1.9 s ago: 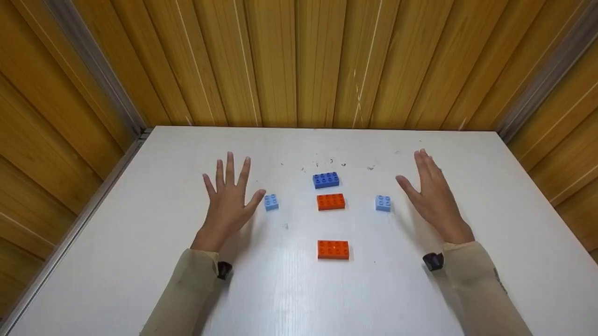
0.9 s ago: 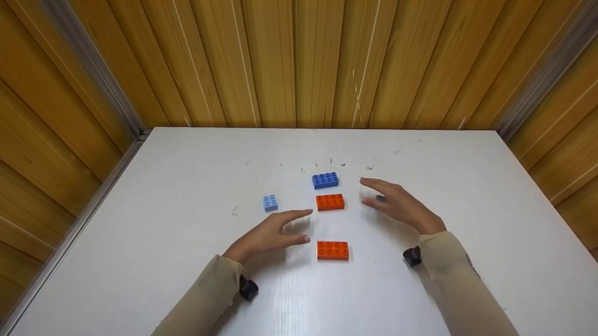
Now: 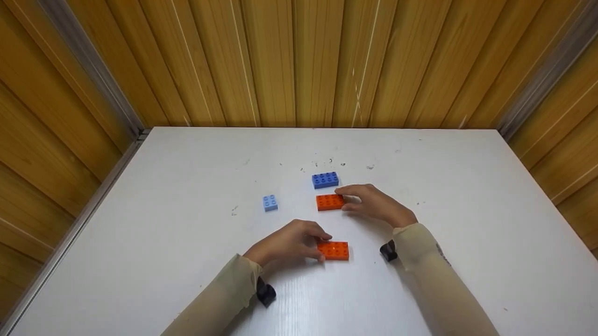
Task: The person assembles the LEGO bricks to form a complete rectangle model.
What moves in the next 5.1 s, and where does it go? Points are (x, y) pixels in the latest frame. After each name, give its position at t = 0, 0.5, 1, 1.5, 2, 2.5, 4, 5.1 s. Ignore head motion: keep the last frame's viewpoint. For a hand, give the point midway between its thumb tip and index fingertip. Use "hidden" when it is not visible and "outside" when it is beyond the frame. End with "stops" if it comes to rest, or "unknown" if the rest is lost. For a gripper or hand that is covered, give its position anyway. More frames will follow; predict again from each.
orange 2x4 LEGO brick: (333, 250) (333, 251) (332, 250) (331, 250) (327, 247) (321, 243) (317, 235) (317, 236)
orange 2x4 LEGO brick: (330, 202) (330, 202) (332, 205) (336, 209) (339, 213) (342, 217) (347, 229) (345, 234)
left hand: (333, 252) (333, 254) (333, 255) (331, 255) (328, 251) (322, 247) (317, 239) (316, 239)
right hand: (344, 204) (341, 205) (343, 208) (346, 212) (349, 217) (352, 222) (359, 234) (357, 240)

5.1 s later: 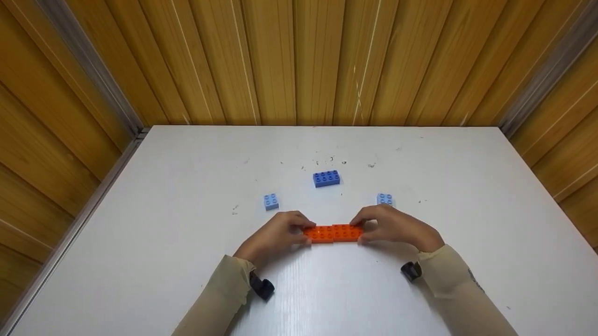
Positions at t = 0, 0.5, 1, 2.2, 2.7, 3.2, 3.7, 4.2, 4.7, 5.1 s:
right hand: (359, 238) (359, 238) (359, 238) (350, 205) (346, 194) (342, 185) (339, 181) (337, 183) stops

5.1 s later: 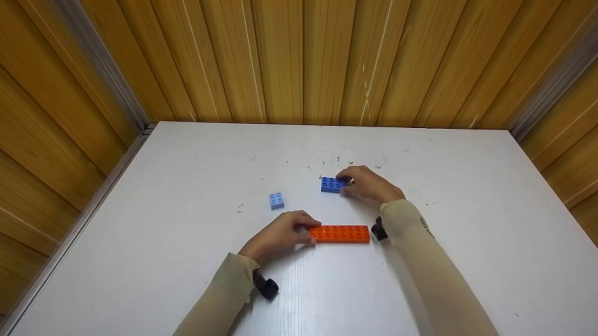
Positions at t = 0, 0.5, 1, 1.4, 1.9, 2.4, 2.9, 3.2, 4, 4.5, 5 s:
dark blue 2x4 LEGO brick: (334, 185) (336, 188) (336, 191) (337, 195) (338, 200) (340, 204) (342, 210) (342, 214) (340, 223) (339, 225) (339, 227)
right hand: (343, 188) (345, 192) (347, 195) (347, 199) (348, 205) (351, 210) (353, 216) (354, 221) (352, 228) (351, 230) (351, 233)

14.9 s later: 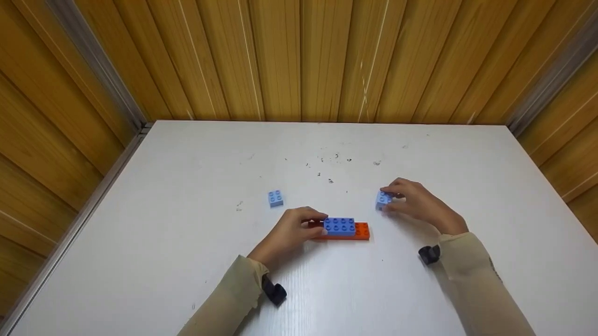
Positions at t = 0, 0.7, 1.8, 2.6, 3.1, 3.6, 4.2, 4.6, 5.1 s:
light blue 2x2 LEGO brick: (384, 201) (378, 202) (368, 211) (364, 219) (363, 223) stops
right hand: (388, 203) (381, 207) (372, 216) (367, 225) (367, 228) (367, 229) stops

